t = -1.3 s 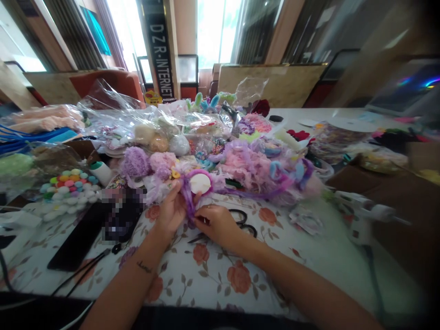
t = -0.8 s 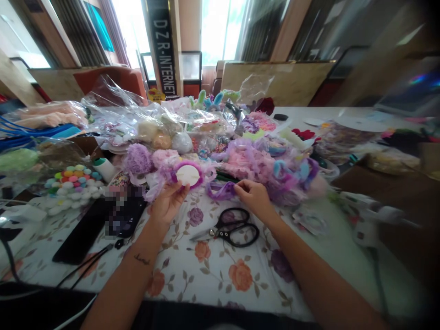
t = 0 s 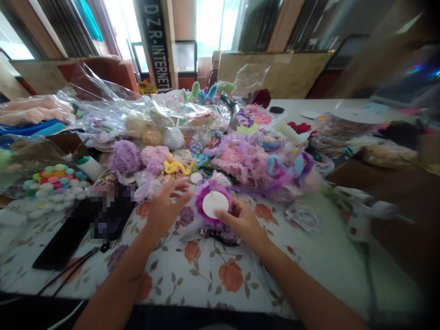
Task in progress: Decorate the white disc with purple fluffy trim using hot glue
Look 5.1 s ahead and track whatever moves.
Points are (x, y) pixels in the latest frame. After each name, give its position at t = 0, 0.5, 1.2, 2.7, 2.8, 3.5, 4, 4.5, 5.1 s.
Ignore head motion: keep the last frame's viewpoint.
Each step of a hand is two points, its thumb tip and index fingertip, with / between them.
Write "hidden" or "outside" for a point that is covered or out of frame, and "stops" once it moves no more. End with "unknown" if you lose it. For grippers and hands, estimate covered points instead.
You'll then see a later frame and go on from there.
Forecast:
left hand: (188, 193)/(184, 178) (135, 202)/(107, 189) (141, 197)/(109, 188) (133, 200)/(121, 177) (133, 200)/(122, 178) (133, 200)/(121, 178) (134, 199)/(118, 184) (136, 199)/(115, 186) (123, 220)/(103, 204)

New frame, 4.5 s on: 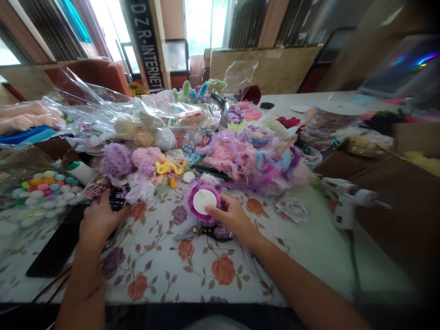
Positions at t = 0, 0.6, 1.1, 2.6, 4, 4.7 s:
left hand: (129, 201)/(107, 189) (116, 222)/(95, 207) (123, 221)/(107, 206) (194, 194)/(194, 186) (184, 196)/(184, 194) (188, 200)/(192, 196)

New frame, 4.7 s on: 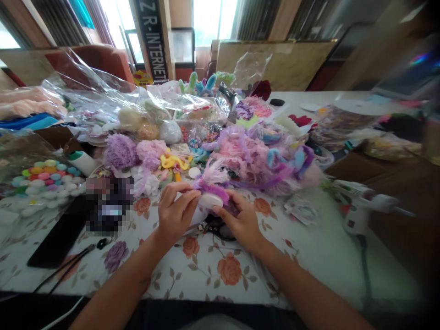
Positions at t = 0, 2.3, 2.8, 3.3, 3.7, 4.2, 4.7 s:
white disc with purple fluffy trim: (211, 197) (210, 201) (200, 196) (199, 192) stops
white hot glue gun: (362, 202) (362, 202) (367, 203) (394, 210) (264, 215) (254, 216) (247, 217)
right hand: (213, 205)/(216, 194) (212, 208)/(211, 199) (362, 216)/(395, 216) (348, 209)/(346, 216) (248, 229)/(237, 223) (236, 227)/(228, 230) (229, 228)/(230, 243)

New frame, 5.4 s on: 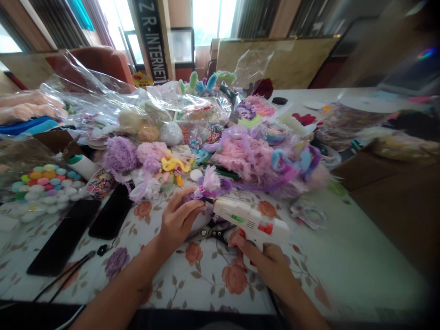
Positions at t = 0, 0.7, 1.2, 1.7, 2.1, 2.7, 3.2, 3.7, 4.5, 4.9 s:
white disc with purple fluffy trim: (202, 195) (202, 195) (202, 195) (202, 195) (201, 198) (195, 197) (200, 199) (205, 203) (214, 205) (213, 206)
white hot glue gun: (252, 223) (253, 224) (253, 223) (255, 223) (254, 224) (340, 217) (391, 213) (375, 209) stops
left hand: (200, 205)/(203, 203) (199, 204)/(203, 203) (200, 203)/(202, 203) (199, 203)/(202, 203) (195, 198)/(196, 198) (188, 191)/(187, 191) (190, 193)/(189, 193) (197, 199)/(194, 199) (200, 204)/(201, 203) (196, 206)/(198, 200)
right hand: (232, 236)/(233, 244) (233, 237)/(233, 246) (234, 235)/(236, 246) (235, 235)/(236, 245) (235, 236)/(232, 235) unknown

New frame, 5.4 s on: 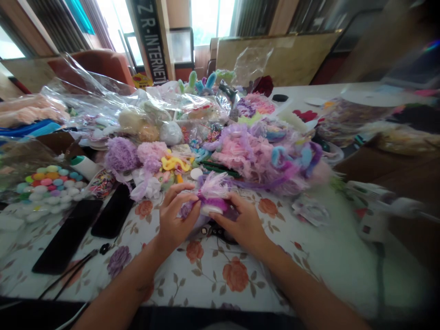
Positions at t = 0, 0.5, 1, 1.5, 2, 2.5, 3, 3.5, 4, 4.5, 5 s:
left hand: (197, 200)/(198, 200) (200, 200)/(196, 185) (202, 205)/(199, 188) (203, 204)/(200, 188) (199, 200)/(198, 184) (200, 202)/(200, 187) stops

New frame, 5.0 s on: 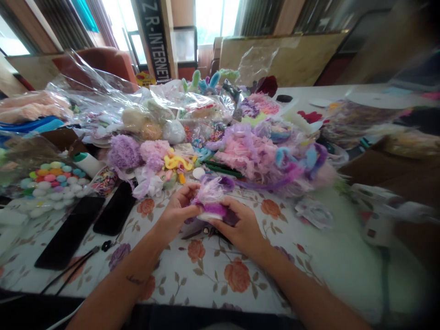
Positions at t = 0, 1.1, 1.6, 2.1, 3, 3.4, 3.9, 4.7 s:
white disc with purple fluffy trim: (210, 211) (212, 211) (215, 208) (218, 205) (215, 208) (214, 213) (219, 202) (219, 203)
left hand: (205, 206)/(202, 188) (205, 193)/(202, 200) (204, 192)/(208, 193) unknown
right hand: (210, 217)/(215, 206) (213, 210)/(215, 200) (217, 205)/(218, 196) (220, 202)/(220, 195) (217, 203)/(217, 197) (216, 209)/(216, 200) (220, 198)/(220, 193) (221, 199)/(222, 194)

